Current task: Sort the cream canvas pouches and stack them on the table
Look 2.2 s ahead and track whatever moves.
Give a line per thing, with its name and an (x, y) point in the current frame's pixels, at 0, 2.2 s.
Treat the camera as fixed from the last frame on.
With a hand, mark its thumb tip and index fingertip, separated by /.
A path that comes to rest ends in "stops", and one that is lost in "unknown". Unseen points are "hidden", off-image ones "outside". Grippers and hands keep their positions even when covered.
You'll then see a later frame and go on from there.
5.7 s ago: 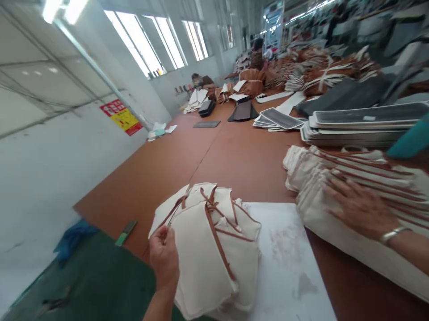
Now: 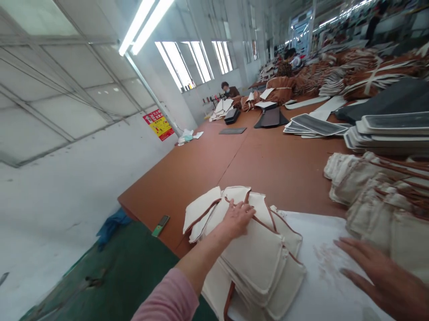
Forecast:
bunch of cream canvas pouches: (253, 252) (240, 239)
left hand: (254, 233)/(257, 212) (179, 202)/(178, 205)
right hand: (346, 268)/(336, 245) (247, 243)/(250, 236)

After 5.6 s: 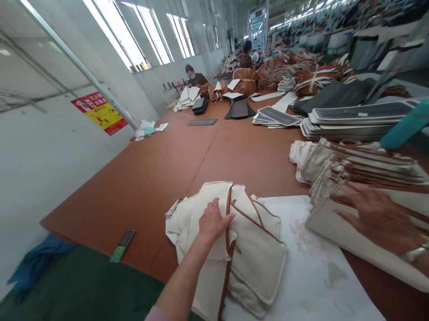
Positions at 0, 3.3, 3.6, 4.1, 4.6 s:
bunch of cream canvas pouches: (211, 227) (216, 234) (236, 226) (227, 254) outside
left hand: (229, 215)/(219, 202) (211, 260)/(209, 247) (223, 227)/(219, 222) unknown

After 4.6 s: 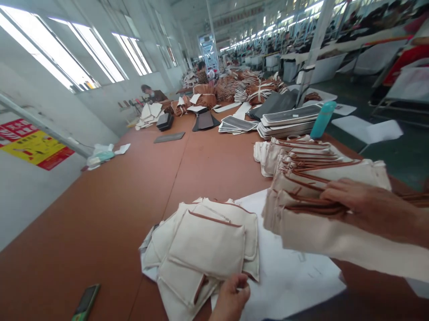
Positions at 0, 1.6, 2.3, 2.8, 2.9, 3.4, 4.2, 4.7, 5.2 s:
bunch of cream canvas pouches: (339, 227) (220, 217) stops
bunch of cream canvas pouches: (208, 245) (191, 269) (172, 283) (181, 290) (181, 291) (186, 276) (188, 296) (190, 283) (271, 242)
left hand: (250, 290)/(252, 286) (175, 257)/(180, 254) (175, 290)/(178, 291) (177, 292)/(177, 296) (177, 292)/(174, 297) (174, 283)/(188, 266) (177, 296)/(180, 291) (175, 287)/(189, 275) (286, 239)/(294, 222)
right hand: (336, 213)/(322, 207) (202, 232)/(204, 229) (190, 292)/(185, 281) (202, 213)/(205, 210) (200, 221)/(202, 215) (197, 284)/(192, 280) (198, 230)/(201, 231) (197, 228)/(196, 229) (308, 263)/(294, 242)

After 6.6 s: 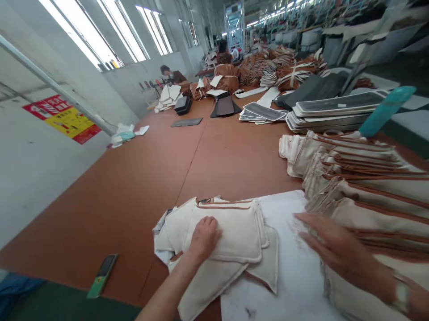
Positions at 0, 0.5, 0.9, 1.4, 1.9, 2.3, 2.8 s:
bunch of cream canvas pouches: (228, 232) (212, 236) (195, 248) (195, 286) (182, 295) (186, 309) outside
left hand: (221, 232)/(221, 227) (208, 230)/(208, 217) (194, 234)/(198, 233) (191, 282)/(191, 283) (173, 291)/(167, 301) (178, 309)/outside outside

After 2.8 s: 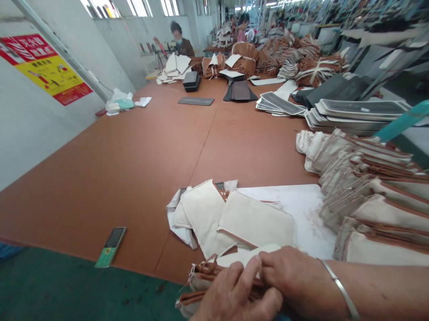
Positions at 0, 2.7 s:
bunch of cream canvas pouches: (231, 285) (395, 237)
left hand: (260, 290)/(274, 286) (236, 214)/(237, 214)
right hand: (270, 295)/(269, 289) (316, 233)/(308, 215)

